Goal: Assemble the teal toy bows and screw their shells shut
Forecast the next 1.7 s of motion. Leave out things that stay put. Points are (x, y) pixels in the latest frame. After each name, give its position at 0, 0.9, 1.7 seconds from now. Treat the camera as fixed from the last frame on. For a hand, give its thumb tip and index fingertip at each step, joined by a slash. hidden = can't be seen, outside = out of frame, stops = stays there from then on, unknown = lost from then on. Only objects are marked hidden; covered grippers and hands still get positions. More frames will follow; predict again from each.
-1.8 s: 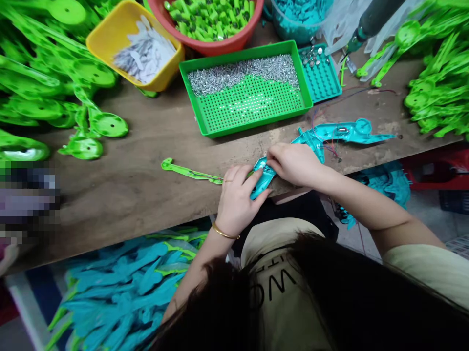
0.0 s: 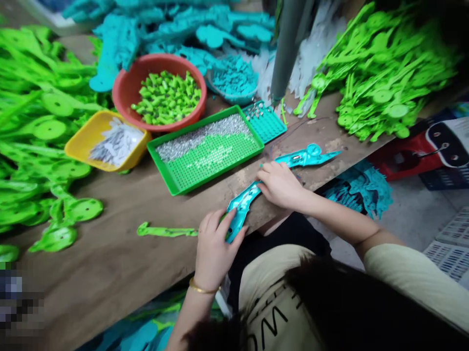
teal bow shell with wires: (265, 177) (279, 172) (279, 172)
left hand: (244, 226)/(239, 210) (166, 248)/(160, 237) (154, 227)/(158, 217)

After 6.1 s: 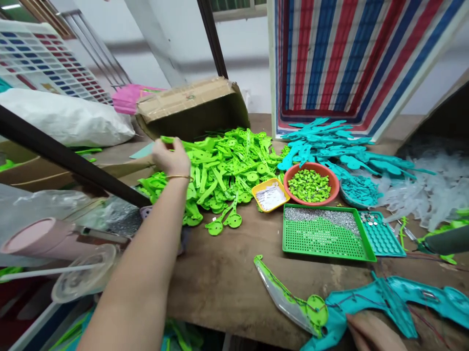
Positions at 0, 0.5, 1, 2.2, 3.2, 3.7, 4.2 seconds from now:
teal bow shell with wires: (385, 297) (385, 297) (385, 297) (385, 297) (397, 303) (390, 295) (399, 310)
translucent plastic blade: (281, 300) (281, 300) (285, 296) (285, 303) (278, 315) (277, 318) hidden
green bow limb cover: (168, 140) (283, 278) (314, 267) (290, 291) (276, 297) (276, 302) (269, 304)
left hand: (179, 135)/(177, 145) (267, 253)/(256, 241) (262, 261)/(257, 254) (265, 263)/(261, 261) (275, 291)/(264, 281) (264, 287)/(258, 282) (264, 296)/(261, 289)

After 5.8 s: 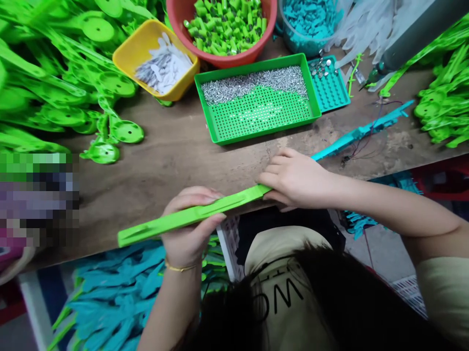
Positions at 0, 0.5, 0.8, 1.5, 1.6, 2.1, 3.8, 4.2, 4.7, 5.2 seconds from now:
teal bow shell with wires: (344, 143) (346, 141) (362, 135) (372, 135) (372, 142) (363, 159) (315, 159) stops
translucent plastic blade: hidden hidden (188, 187) (197, 215) (205, 204) (268, 170) (218, 181) stops
green bow limb cover: (205, 212) (180, 215) (174, 163) (183, 181) (201, 169) (266, 154) (251, 155) stops
green bow limb half: hidden hidden hidden hidden hidden hidden (390, 78) (390, 78) (426, 64) outside
left hand: (233, 214)/(219, 199) (261, 201)/(248, 185) (264, 193)/(261, 192) (272, 216)/(269, 212) (255, 215)/(263, 204) (192, 186)/(219, 185) (298, 128)/(283, 122) (391, 93)/(373, 98) (403, 80)/(386, 81) outside
right hand: (261, 197)/(261, 186) (266, 192)/(265, 175) (251, 177)/(261, 171) (253, 176)/(259, 177) (266, 165)/(272, 172) (320, 139)/(335, 151) (354, 113)/(350, 111) outside (456, 169)/(435, 172) (467, 140)/(431, 137)

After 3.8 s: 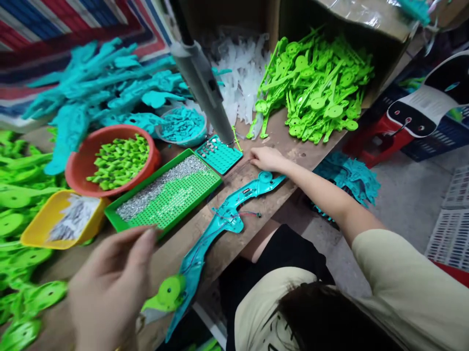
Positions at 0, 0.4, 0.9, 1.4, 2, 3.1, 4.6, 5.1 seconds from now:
teal bow shell with wires: (229, 214) (229, 214) (229, 214) (229, 214) (233, 220) (227, 205) stops
green bow limb half: (265, 125) (265, 125) (271, 111) (320, 151) (272, 161) (281, 157) (277, 157) (275, 164)
left hand: (170, 226)/(168, 221) (262, 138)/(257, 143) (264, 127)/(258, 130) (312, 174)/(314, 151) (269, 185)/(266, 170) (280, 157)/(275, 161) (275, 160)/(278, 162) (274, 169)/(273, 163)
right hand: (252, 158)/(252, 156) (351, 158)/(334, 168) (319, 168)/(313, 175) (309, 149)/(297, 154) (285, 180)/(282, 174) (289, 168)/(283, 160) (282, 155)/(276, 154) (280, 157)/(274, 156)

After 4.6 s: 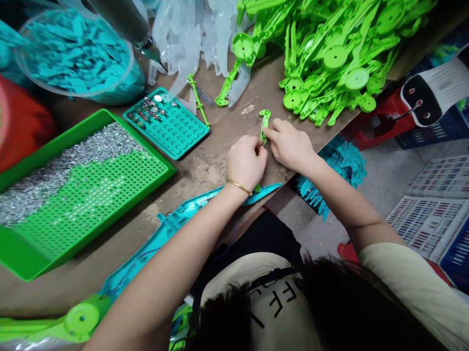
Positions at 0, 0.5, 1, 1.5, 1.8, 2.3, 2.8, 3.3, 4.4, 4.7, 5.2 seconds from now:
green bow limb half: (262, 141) (258, 153) (260, 151) (257, 150) (257, 150) (256, 150) (257, 149) (256, 148) (255, 156) stops
left hand: (259, 148)/(263, 149) (256, 162)/(256, 151) (255, 156)/(259, 154) (253, 153)/(259, 152) (251, 156)/(256, 138) (251, 160)/(254, 156) (252, 172)/(253, 163) (251, 175)/(252, 164) (246, 184)/(252, 172) (247, 181)/(251, 172) (248, 180)/(252, 173)
right hand: (269, 139)/(262, 136) (266, 145)/(258, 140) (263, 152)/(256, 148) (260, 155)/(254, 154) (264, 151)/(257, 150) (259, 156)/(256, 159) (258, 161)/(258, 166) (256, 164)/(253, 166) (256, 156)/(252, 157) (259, 160)/(254, 156) (264, 158)/(258, 151)

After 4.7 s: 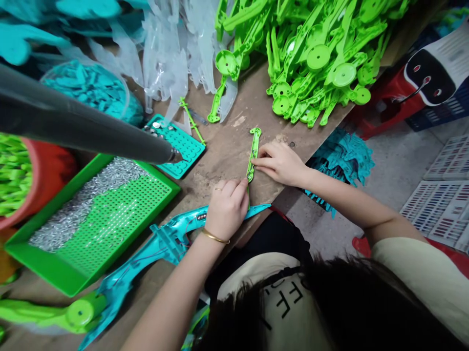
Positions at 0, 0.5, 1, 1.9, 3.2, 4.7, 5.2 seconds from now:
teal bow shell with wires: (169, 242) (169, 242) (169, 242) (169, 242) (169, 242) (165, 281) (161, 283)
green bow limb half: (251, 166) (252, 168) (252, 173) (247, 186) (243, 184) (239, 184) (239, 184)
left hand: (246, 191)/(250, 181) (247, 190)/(251, 182) (245, 196)/(240, 197) (231, 210)/(229, 210) (211, 218)/(223, 208) (188, 231)/(210, 225) (191, 228)/(209, 225)
right hand: (256, 169)/(251, 164) (260, 166)/(254, 160) (250, 190)/(246, 190) (242, 193)/(244, 188) (240, 192)/(238, 189) (217, 229)/(213, 221) (220, 249)/(213, 224)

